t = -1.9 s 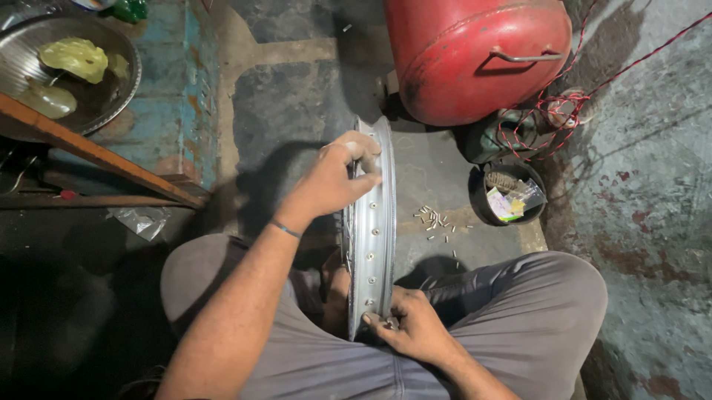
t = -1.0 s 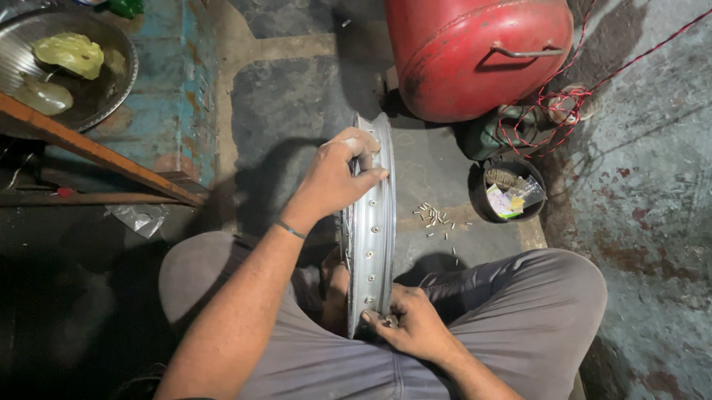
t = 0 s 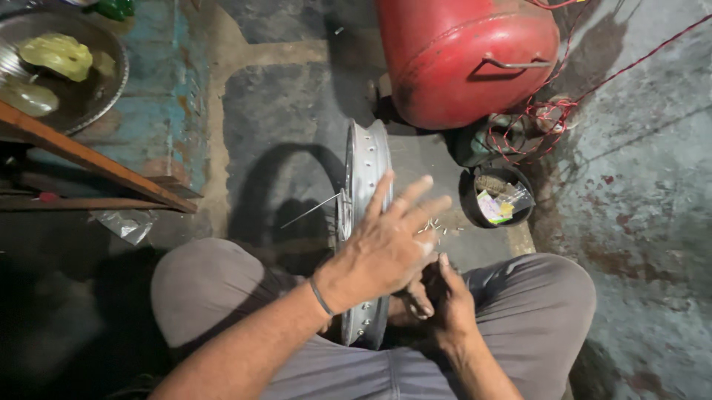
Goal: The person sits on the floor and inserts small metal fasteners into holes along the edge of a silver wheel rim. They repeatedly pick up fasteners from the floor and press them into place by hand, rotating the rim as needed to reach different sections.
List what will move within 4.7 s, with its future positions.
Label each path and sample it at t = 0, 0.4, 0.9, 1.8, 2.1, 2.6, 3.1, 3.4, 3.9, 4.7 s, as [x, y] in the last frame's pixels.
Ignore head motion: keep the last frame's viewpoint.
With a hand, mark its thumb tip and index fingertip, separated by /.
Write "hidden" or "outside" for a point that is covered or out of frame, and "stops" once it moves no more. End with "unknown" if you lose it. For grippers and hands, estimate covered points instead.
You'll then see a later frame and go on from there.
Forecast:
silver spoked wheel rim: [365, 228] [365, 228] [368, 240] [369, 231] [373, 241] stops
small flat metal spoke wrench: hidden hidden [423, 218] hidden hidden [442, 186] [415, 196] [417, 197] [418, 201] [419, 209]
left hand: [430, 257]/[423, 241] [334, 177]/[337, 144] [352, 215]/[373, 201] [353, 182]/[362, 169] [354, 175]/[362, 173] [381, 180]/[363, 187] [379, 182]/[354, 198] [378, 184]/[364, 200] [378, 185]/[370, 199] [378, 192]/[376, 200]
right hand: [443, 253]/[420, 268] [420, 211]/[412, 225] [411, 220]/[418, 215] [371, 317]/[384, 314] [375, 337]/[371, 323] [430, 184]/[418, 198] [429, 187]/[406, 191] [416, 194]/[402, 194] [399, 216]/[400, 213] [412, 212]/[415, 205]

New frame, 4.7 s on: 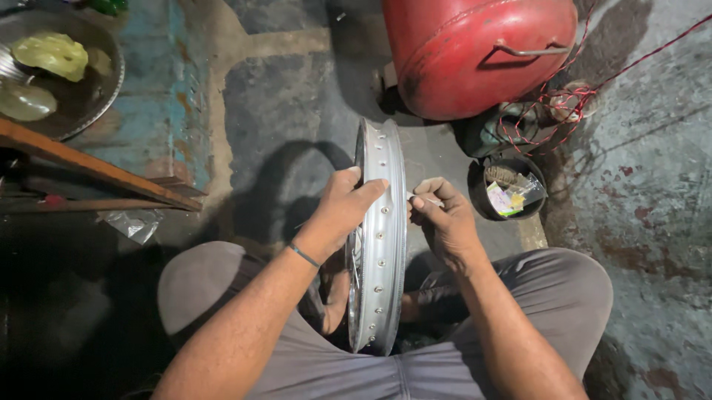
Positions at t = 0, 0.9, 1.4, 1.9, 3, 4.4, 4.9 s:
small flat metal spoke wrench: [426, 200] [422, 177] [419, 165] hidden [429, 179] [424, 184] [425, 184]
left hand: [382, 183]/[380, 192] [383, 184]/[378, 194] [382, 186]/[376, 194] [380, 188]/[385, 193] [365, 194]/[377, 178] [351, 159]/[353, 167] [365, 192]/[368, 180]
right hand: [418, 204]/[422, 196] [398, 219]/[407, 218] [407, 169]/[408, 163] [401, 218]/[410, 213] [414, 183]/[409, 188] [408, 189]/[405, 193] [411, 190]/[407, 195]

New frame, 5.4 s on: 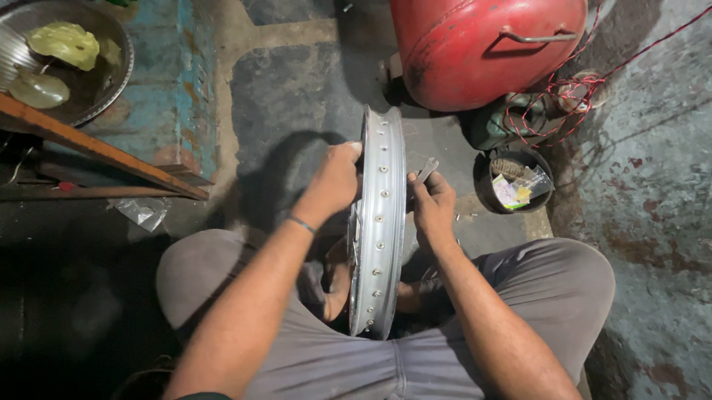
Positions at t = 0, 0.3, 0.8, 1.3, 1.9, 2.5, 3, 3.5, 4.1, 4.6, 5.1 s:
small flat metal spoke wrench: [426, 170] [426, 171] [424, 171] [424, 172] [423, 172] [395, 172] stops
left hand: [359, 160]/[362, 156] [358, 157]/[360, 159] [352, 146]/[352, 155] [366, 176]/[371, 166] [361, 176]/[361, 170] [366, 176]/[367, 169] [363, 150]/[362, 154] [370, 174]/[374, 168] stops
right hand: [412, 177]/[409, 181] [411, 177]/[408, 181] [410, 179]/[407, 181] [411, 179]/[408, 183] [405, 181]/[418, 160] [379, 177]/[392, 162] [379, 175]/[389, 162] [385, 177]/[386, 161] [385, 174]/[390, 153] [379, 173]/[389, 160] [384, 175]/[387, 162]

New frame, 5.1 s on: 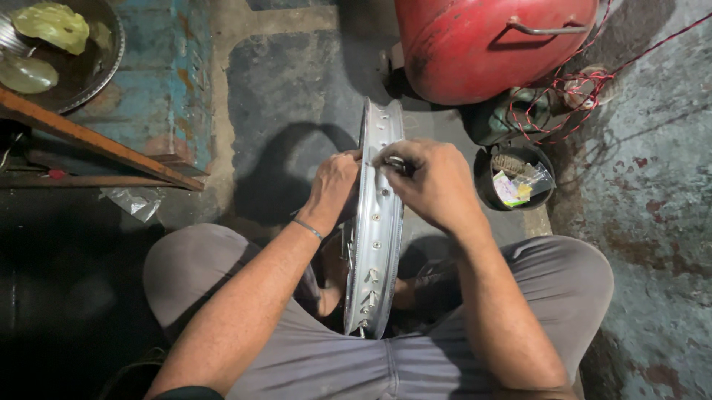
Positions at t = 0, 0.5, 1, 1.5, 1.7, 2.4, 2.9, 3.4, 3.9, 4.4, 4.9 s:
silver spoked wheel rim: [376, 219] [377, 219] [377, 206] [373, 215] [374, 212] [388, 203] [381, 161] [365, 169] [375, 179] [371, 208] [371, 207]
small flat metal spoke wrench: [396, 162] [411, 147] hidden hidden hidden hidden hidden [430, 189] [422, 204] [414, 221] hidden
left hand: [364, 170]/[370, 162] [367, 168]/[375, 163] [373, 170]/[374, 160] [365, 160]/[368, 163] [341, 159]/[346, 146] [399, 159]/[403, 174] [390, 133]/[383, 149] [370, 130]/[336, 100] [381, 143]/[383, 139] [379, 146]/[377, 154] [381, 145]/[384, 157]
right hand: [382, 170]/[386, 156] [397, 150]/[411, 150] [333, 288]/[310, 245] [341, 270]/[325, 249] [390, 240]/[388, 218] [435, 211]/[442, 204] [426, 201]/[436, 192] [421, 203]/[431, 199] [378, 278]/[378, 263] [412, 232]/[408, 226] [418, 139]/[404, 145]

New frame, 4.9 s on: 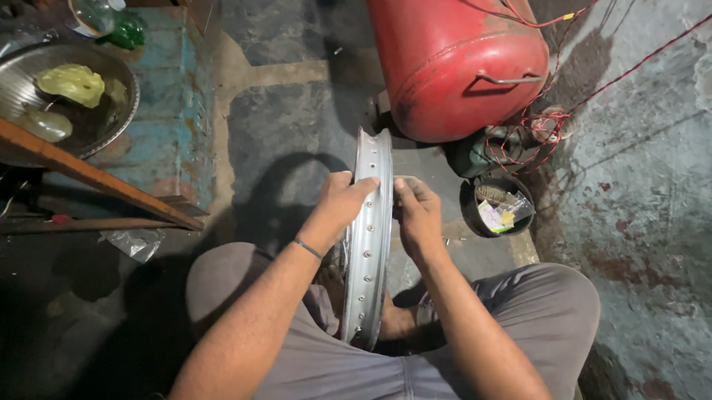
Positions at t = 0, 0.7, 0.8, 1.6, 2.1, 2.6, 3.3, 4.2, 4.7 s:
left hand: [374, 181]/[377, 192] [374, 181]/[375, 187] [375, 182]/[377, 188] [376, 181]/[377, 183] [378, 178]/[379, 184] [367, 182]/[365, 168] [349, 156]/[364, 167] [365, 170]/[359, 161] [366, 171]/[357, 167]
right hand: [406, 175]/[394, 180] [388, 222]/[388, 222] [399, 211]/[399, 209] [405, 157]/[403, 154] [406, 202]/[411, 204] [447, 195]/[438, 197] [369, 327]/[369, 318] [433, 250]/[423, 258] [422, 252]/[417, 261]

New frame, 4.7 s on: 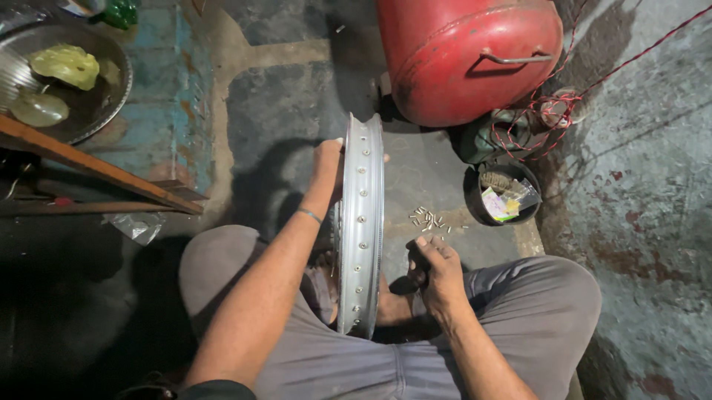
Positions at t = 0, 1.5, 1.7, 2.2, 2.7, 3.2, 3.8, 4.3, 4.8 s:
left hand: [364, 155]/[355, 151] [363, 157]/[367, 149] [370, 168]/[368, 162] stops
right hand: [420, 240]/[415, 249] [406, 248]/[406, 257] [402, 247]/[404, 255] [421, 173]/[430, 189] [367, 139]/[377, 114] [358, 141]/[368, 125] [365, 139]/[372, 120] [370, 142]/[369, 129] [361, 140]/[367, 130]

